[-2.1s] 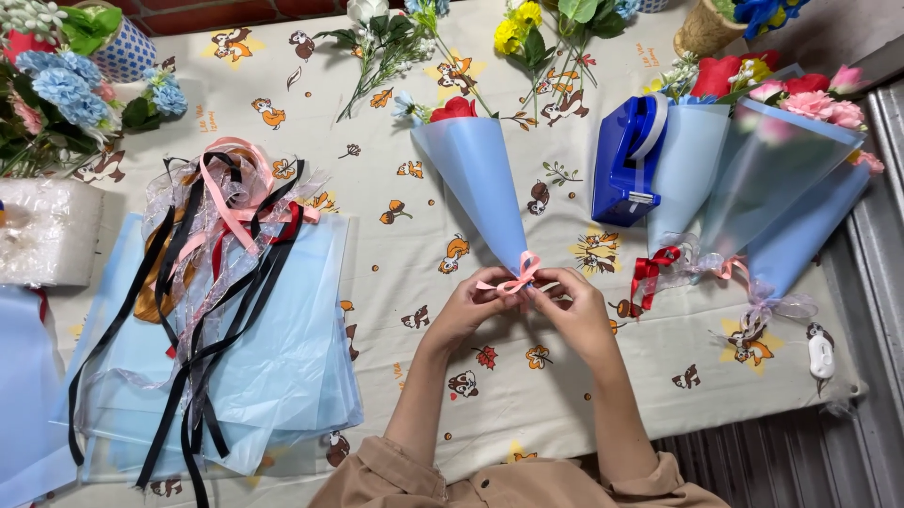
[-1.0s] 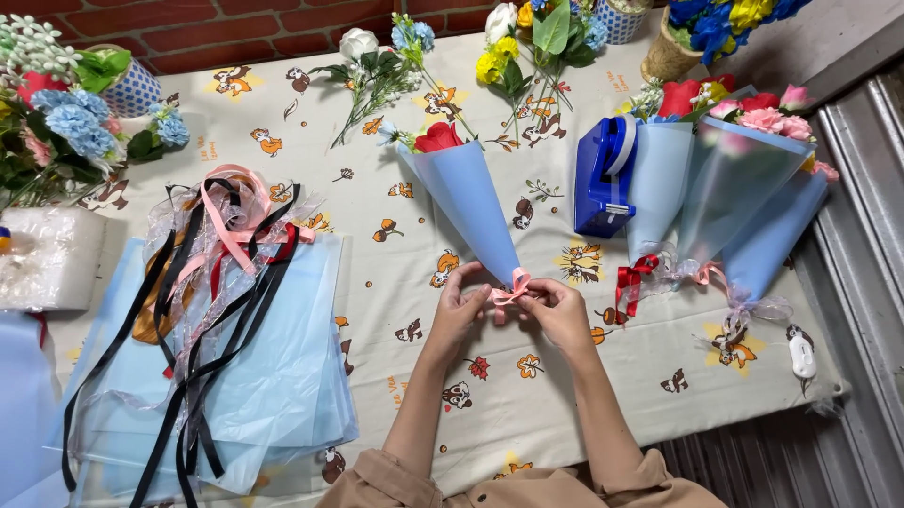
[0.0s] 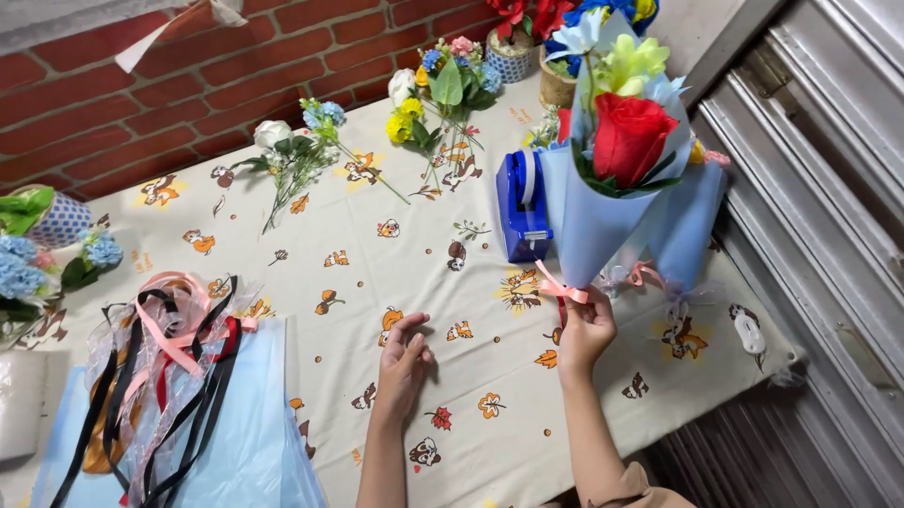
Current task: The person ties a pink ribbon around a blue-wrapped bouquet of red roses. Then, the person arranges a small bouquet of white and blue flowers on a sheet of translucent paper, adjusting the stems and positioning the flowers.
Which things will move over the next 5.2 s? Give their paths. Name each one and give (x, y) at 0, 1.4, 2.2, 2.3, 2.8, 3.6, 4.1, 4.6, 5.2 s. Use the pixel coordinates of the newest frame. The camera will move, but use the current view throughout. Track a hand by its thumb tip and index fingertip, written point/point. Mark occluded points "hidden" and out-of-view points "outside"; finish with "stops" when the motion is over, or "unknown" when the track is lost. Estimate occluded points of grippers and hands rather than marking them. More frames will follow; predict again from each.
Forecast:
blue-wrapped red rose bouquet with pink bow: (610, 176) (582, 196) stops
translucent wrapping sheet: hidden hidden hidden hidden hidden (208, 479) (207, 436) (332, 362) (378, 322)
left hand: (420, 335)/(421, 318) (421, 335)/(422, 319) (390, 332)/(392, 318) (362, 335)/(362, 322) (365, 338)/(367, 327) (208, 469)/(195, 428) (201, 418)/(194, 392) (205, 422)/(188, 399) (371, 339)/(376, 321)
right hand: (570, 294)/(580, 286) (567, 307)/(585, 288) (456, 331)/(448, 312) (426, 339)/(419, 319) (384, 352)/(379, 333) (248, 406)/(273, 401) (232, 370)/(261, 385) (407, 306)/(427, 324) (393, 344)/(383, 316)

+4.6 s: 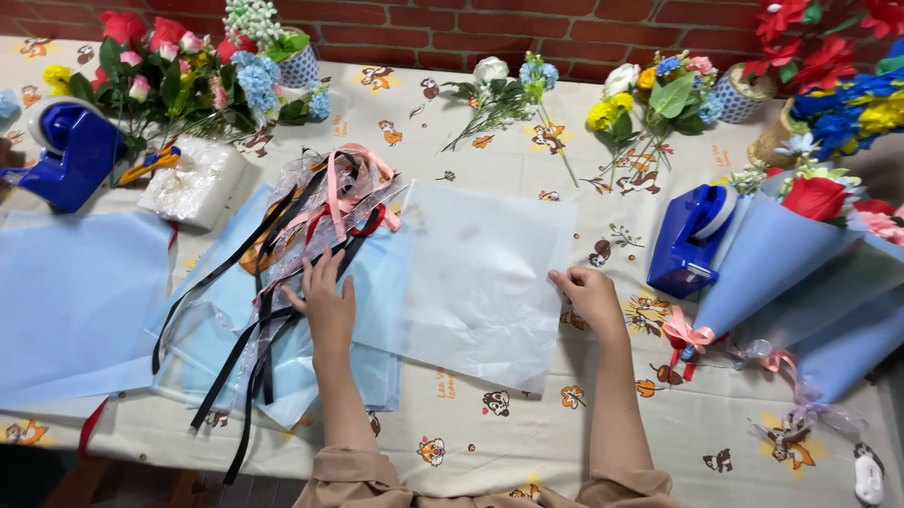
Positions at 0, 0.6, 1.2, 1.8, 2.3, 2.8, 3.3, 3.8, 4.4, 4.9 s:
translucent wrapping sheet: (473, 285) (527, 273) (523, 280) (521, 267) stops
sprig of small white flowers: (494, 107) (494, 107) (494, 107) (505, 113) (542, 152) (544, 175) (491, 169) (481, 164) (483, 161) (493, 162)
white rose stem: (489, 80) (489, 80) (489, 80) (492, 83) (525, 122) (598, 172) (586, 137) (590, 108) stops
dark blue flower sprig with broad leaves: (671, 89) (671, 89) (671, 89) (671, 89) (671, 89) (671, 89) (671, 89) (671, 89) (673, 94) (656, 102)
left hand: (347, 279)/(344, 254) (510, 284)/(522, 272) (532, 227)/(549, 215) (477, 198)/(489, 189) (485, 196)/(497, 191) (530, 206)/(527, 205) (513, 200)/(513, 203) (503, 200)/(500, 201) (505, 199)/(503, 201) (510, 202)/(508, 202)
right hand: (554, 273)/(564, 298) (527, 299)/(527, 271) (575, 205)/(572, 198) (457, 147)/(471, 149) (556, 196)/(554, 190) (520, 224)/(527, 220) (532, 207)/(532, 198) (597, 190)/(600, 184) (623, 155)/(628, 152) (584, 175)/(588, 175)

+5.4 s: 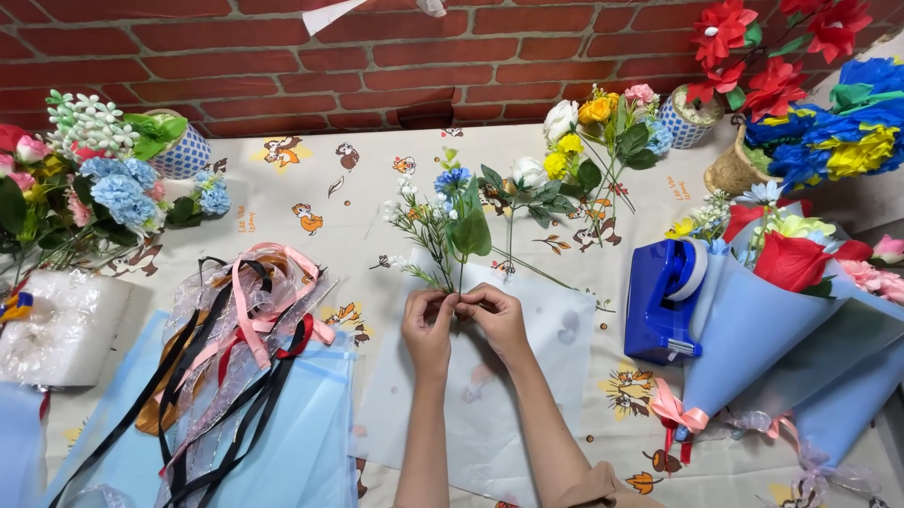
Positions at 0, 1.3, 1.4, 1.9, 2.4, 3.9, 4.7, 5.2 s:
sprig of small white flowers: (427, 233) (428, 253) (436, 249) (489, 239) (516, 234) (446, 223) stops
dark blue flower sprig with broad leaves: (463, 209) (393, 230) (407, 221) (481, 207) (512, 207) (462, 203) (459, 201) (453, 200)
left hand: (455, 293)/(448, 296) (454, 298)/(445, 303) (463, 300)/(454, 306) (483, 302)/(483, 307) (489, 302)/(493, 305) (455, 293)/(465, 294) stops
right hand: (456, 304)/(460, 299) (473, 305)/(479, 289) (476, 300)/(478, 286) (476, 296)/(484, 286) (492, 293)/(503, 285) (497, 277)/(504, 260) (553, 277)/(556, 265) (538, 282)/(541, 280)

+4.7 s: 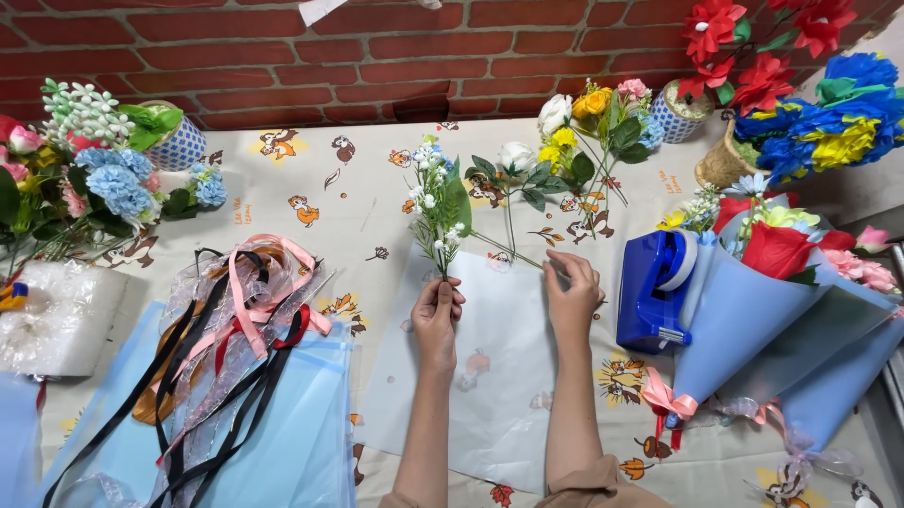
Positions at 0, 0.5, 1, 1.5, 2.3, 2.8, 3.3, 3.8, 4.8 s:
sprig of small white flowers: (438, 209) (433, 209) (431, 207) (425, 208) (405, 214) (388, 219) (394, 222) (406, 214) (411, 214)
light blue flower stem: hidden (451, 215) (474, 178) (504, 154) (561, 130) (437, 158) (604, 141) (620, 195) (431, 171)
dark blue flower sprig with broad leaves: (452, 189) (448, 189) (445, 185) (443, 183) (427, 183) (403, 191) (406, 195) (421, 189) (428, 200)
right hand: (544, 266)/(547, 254) (530, 271)/(533, 269) (535, 259)/(536, 256) (539, 254)/(540, 250) (556, 250)/(557, 245) (487, 271)/(489, 267) (560, 266)/(563, 260) (533, 266)/(530, 264) (462, 295)/(463, 293)

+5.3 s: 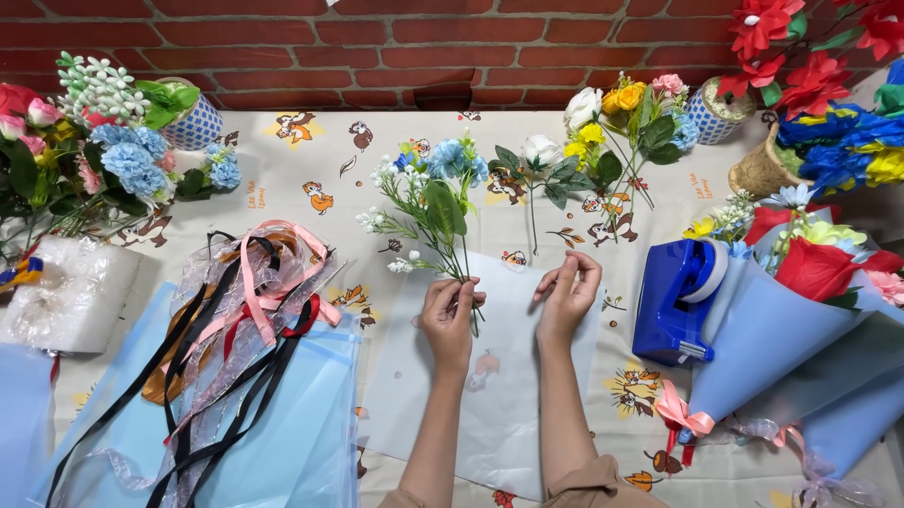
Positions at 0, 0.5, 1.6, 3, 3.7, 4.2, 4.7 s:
sprig of small white flowers: (421, 212) (430, 210) (438, 207) (510, 218) (552, 236) (531, 224) (558, 209)
white rose stem: (538, 165) (538, 165) (505, 199) (546, 203) (564, 208) hidden hidden
light blue flower stem: (452, 167) (468, 168) (472, 163) (496, 169) (507, 198) (486, 181) (522, 190)
dark blue flower sprig with broad leaves: (435, 192) (448, 190) (433, 186) (473, 191) (488, 228) (506, 205) (585, 225)
left hand: (467, 284)/(472, 282) (474, 285)/(478, 281) (466, 284)/(468, 283) (485, 291)/(485, 286) (506, 303)/(503, 302) (489, 287)/(490, 293) (507, 295)/(508, 294)
right hand: (574, 258)/(568, 257) (534, 254)/(534, 242) (480, 288)/(486, 274) (493, 284)/(504, 269) (500, 294)/(512, 297) (481, 285)/(486, 281) (510, 271)/(505, 282)

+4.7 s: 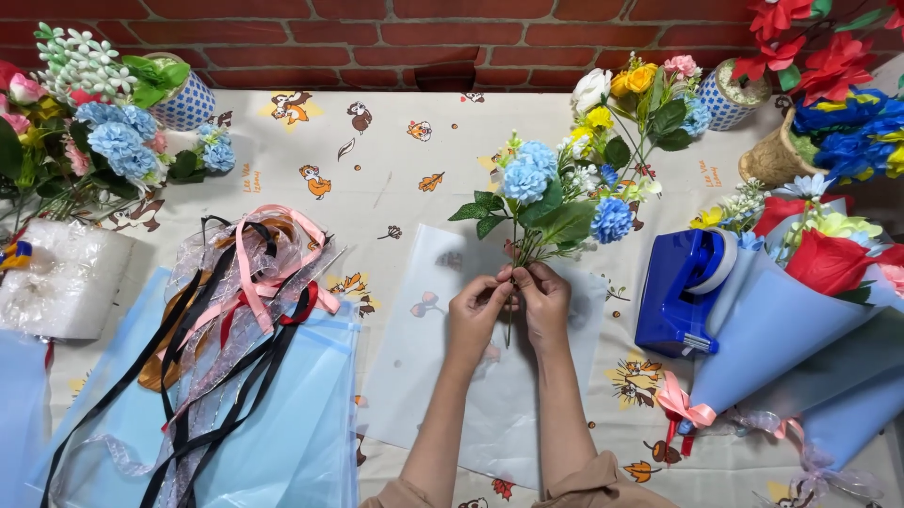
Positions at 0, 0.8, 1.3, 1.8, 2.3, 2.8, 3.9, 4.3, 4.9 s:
sprig of small white flowers: (565, 198) (540, 239) (554, 230) (529, 211) (501, 195) (511, 199) (521, 204) (528, 205) (542, 209)
white rose stem: hidden hidden (591, 212) (578, 208) (562, 203) (569, 208) (577, 211) (585, 210) (593, 210)
light blue flower stem: (528, 176) (509, 166) (530, 168) (534, 157) (517, 152) (518, 153) (525, 155) (534, 155) (541, 158)
dark blue flower sprig with broad leaves: (593, 214) (551, 207) (546, 188) (505, 176) (475, 171) (479, 173) (488, 177) (497, 178) (510, 180)
left hand: (511, 285)/(511, 284) (498, 274)/(507, 288) (503, 283)/(517, 291) (490, 277)/(500, 301) (493, 278)/(496, 296) (492, 282)/(497, 301) (497, 283)/(502, 305) stops
right hand: (515, 261)/(508, 272) (502, 277)/(507, 270) (510, 271)/(515, 265) (498, 271)/(504, 266) (571, 253)/(571, 243) (703, 334)/(701, 332) (669, 371)/(669, 370) (589, 323)/(576, 325) (513, 288)/(547, 277)

